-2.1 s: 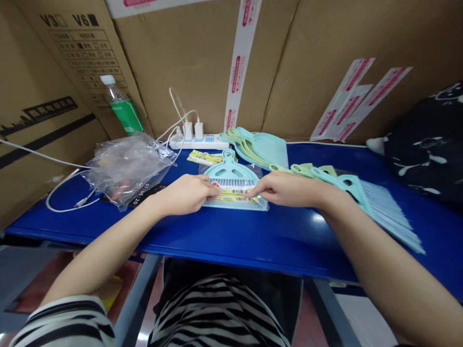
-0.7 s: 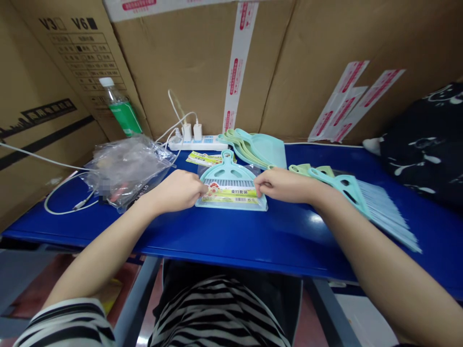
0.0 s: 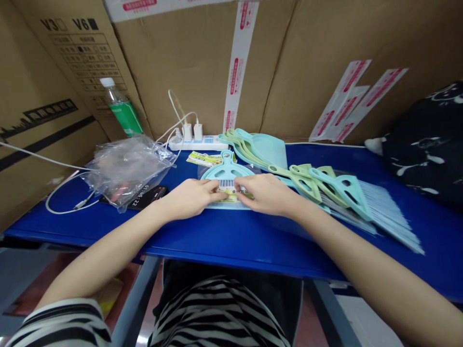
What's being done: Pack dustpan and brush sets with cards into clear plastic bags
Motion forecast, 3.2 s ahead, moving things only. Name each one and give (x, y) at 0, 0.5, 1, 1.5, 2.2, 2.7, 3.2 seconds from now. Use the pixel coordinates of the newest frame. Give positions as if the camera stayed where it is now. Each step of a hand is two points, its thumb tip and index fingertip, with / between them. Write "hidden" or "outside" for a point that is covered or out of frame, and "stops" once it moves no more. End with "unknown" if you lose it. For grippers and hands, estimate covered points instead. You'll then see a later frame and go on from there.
bagged blue dustpan and brush set: (229, 182) (230, 183) (231, 183) (232, 185) (232, 181) (231, 179) (228, 172)
left hand: (208, 198)/(225, 196) (207, 191)/(213, 189) (198, 188)/(204, 185) (204, 192)/(206, 194) (205, 202)/(213, 203) (213, 205)/(219, 208) (220, 199)/(221, 201)
right hand: (238, 191)/(237, 194) (241, 190)/(245, 190) (255, 180)/(253, 175) (264, 179)/(252, 172) (253, 171)/(249, 167) (249, 169)/(243, 156) (233, 180)/(230, 168)

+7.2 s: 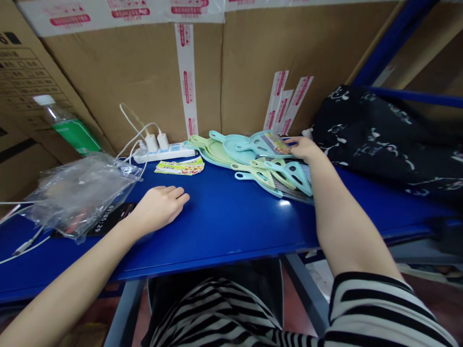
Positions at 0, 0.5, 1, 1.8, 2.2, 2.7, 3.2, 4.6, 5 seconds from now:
light blue dustpan: (237, 151) (237, 151) (237, 151) (237, 151) (237, 151) (237, 151) (231, 150) (207, 191) (225, 211)
light blue hand brush: (303, 176) (303, 176) (303, 176) (303, 176) (303, 176) (303, 176) (293, 174) (251, 174) (228, 190)
left hand: (182, 201)/(180, 205) (182, 202)/(179, 206) (182, 202)/(178, 206) (181, 203)/(178, 207) (181, 204)/(178, 208) (189, 199)/(196, 195) (217, 166)/(225, 161) (200, 217)/(202, 219) (213, 228)/(212, 232)
right hand: (277, 151)/(278, 146) (275, 158)/(274, 148) (276, 156)/(274, 149) (242, 165)/(234, 169) (266, 161)/(262, 162) (277, 175)/(273, 170) (260, 165)/(254, 161) (215, 176)/(207, 173) (193, 199)/(186, 193)

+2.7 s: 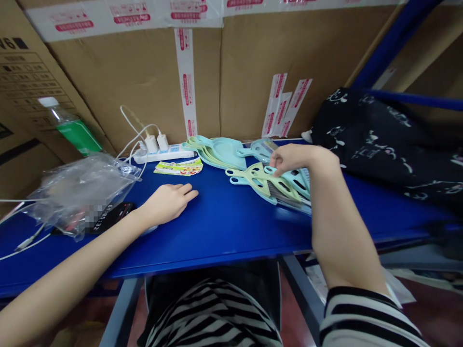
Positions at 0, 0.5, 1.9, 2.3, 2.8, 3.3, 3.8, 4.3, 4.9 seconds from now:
light blue dustpan: (227, 151) (230, 150) (203, 192) (216, 211) (219, 214) (214, 209) (210, 208) stops
light blue hand brush: (301, 178) (291, 176) (248, 175) (225, 191) (214, 199) (210, 208) (205, 208) stops
left hand: (187, 199)/(194, 196) (215, 167)/(224, 162) (197, 217)/(199, 219) (209, 228)/(208, 232) (209, 231)/(211, 234) (177, 193)/(172, 198) (172, 199)/(168, 209) (174, 202)/(162, 211) (175, 203)/(162, 211)
right hand: (275, 176)/(271, 171) (257, 166)/(252, 163) (213, 177)/(205, 174) (191, 199)/(184, 193) (185, 201)/(174, 199) (188, 200)/(179, 195) (185, 207)/(175, 192) stops

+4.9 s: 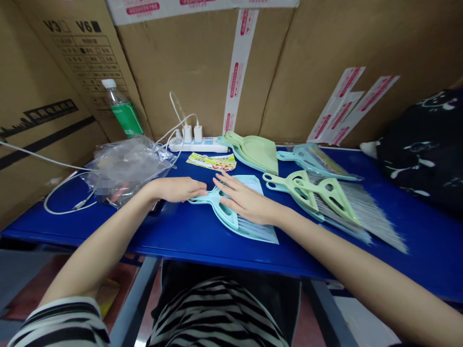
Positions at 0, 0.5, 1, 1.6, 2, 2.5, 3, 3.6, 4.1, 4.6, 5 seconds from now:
light blue dustpan: (242, 207) (242, 207) (242, 206) (242, 207) (242, 207) (231, 207) (232, 207) stops
light blue hand brush: (237, 206) (237, 206) (237, 205) (237, 206) (237, 206) (226, 203) stops
yellow printed card: hidden hidden hidden hidden hidden (211, 162) (211, 162) (237, 173) (247, 204) stops
right hand: (218, 202)/(208, 181) (217, 204)/(206, 181) (217, 205)/(204, 182) (217, 207)/(204, 182) (217, 205)/(206, 181) (229, 179)/(221, 183) (225, 165)/(224, 170) (244, 183)/(247, 188) (247, 198)/(252, 207) (272, 186)/(261, 185) (275, 184)/(268, 184)

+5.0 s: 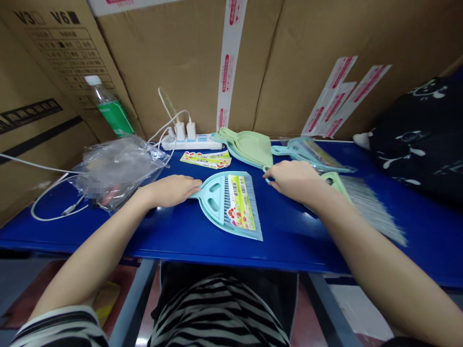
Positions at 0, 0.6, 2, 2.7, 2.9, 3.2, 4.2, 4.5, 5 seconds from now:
light blue dustpan: (229, 202) (230, 202) (233, 203) (235, 204) (235, 204) (235, 204) (240, 210) stops
light blue hand brush: (224, 200) (224, 199) (227, 200) (229, 202) (229, 202) (229, 202) (234, 207) stops
yellow printed card: (240, 202) (242, 203) (245, 203) (246, 205) (247, 205) (246, 205) (253, 211) stops
clear plastic bag: hidden hidden hidden hidden (122, 169) (123, 170) (142, 174) (142, 174) (151, 184)
left hand: (201, 190)/(191, 198) (202, 191)/(191, 199) (203, 193)/(192, 200) (197, 180)/(191, 184) (182, 167)/(180, 166) (173, 170)/(172, 172) (187, 185)/(194, 188) (182, 184)/(191, 180) (188, 189)/(200, 179)
right hand: (270, 180)/(263, 180) (238, 215)/(223, 187) (242, 183)/(237, 174) (248, 175)/(238, 177) (248, 176)/(238, 178) (247, 174)/(237, 175) (254, 180)/(246, 185) (248, 179)/(244, 186) (256, 183)/(247, 186)

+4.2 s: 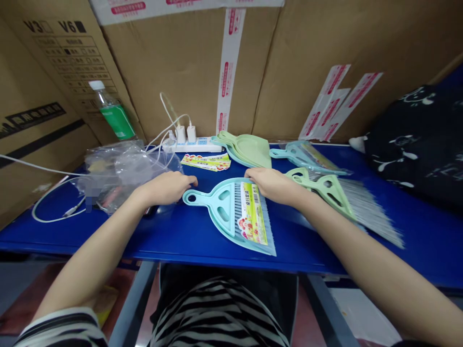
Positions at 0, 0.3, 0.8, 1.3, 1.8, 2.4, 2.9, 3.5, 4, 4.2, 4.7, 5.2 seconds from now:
light blue dustpan: (239, 212) (238, 213) (241, 212) (241, 211) (240, 211) (238, 213) (235, 214) (231, 215) (230, 215) (230, 215) (229, 214) (228, 212)
light blue hand brush: (234, 209) (233, 209) (236, 209) (236, 209) (235, 208) (233, 208) (228, 208) (225, 208) (223, 210) (223, 209) (224, 209) (222, 206)
yellow printed card: (252, 213) (253, 215) (256, 215) (256, 215) (256, 214) (254, 215) (249, 216) (244, 217) (243, 218) (243, 218) stops
clear plastic bag: (143, 175) (143, 176) (152, 186) (153, 185) (165, 196) (164, 196) (174, 196) (182, 201) (183, 201) (183, 201) (183, 201) (187, 201)
left hand: (187, 187)/(194, 190) (183, 186)/(191, 182) (188, 191)/(200, 181) (185, 183)/(190, 169) (189, 182)/(196, 173) (179, 186)/(184, 178) (188, 181)/(192, 175) (198, 183)/(208, 174) (195, 182)/(200, 174) (174, 171)/(180, 166) (162, 174)/(168, 163) (176, 173)/(180, 162)
right hand: (253, 182)/(246, 187) (248, 182)/(244, 188) (255, 185)/(247, 188) (254, 187)/(248, 189) (255, 186)/(250, 187) (255, 186)/(252, 188) (247, 184)/(248, 187) (250, 184)/(247, 188) (244, 183)/(240, 187) (244, 183)/(241, 187) (245, 179)/(244, 183) (247, 177)/(247, 180)

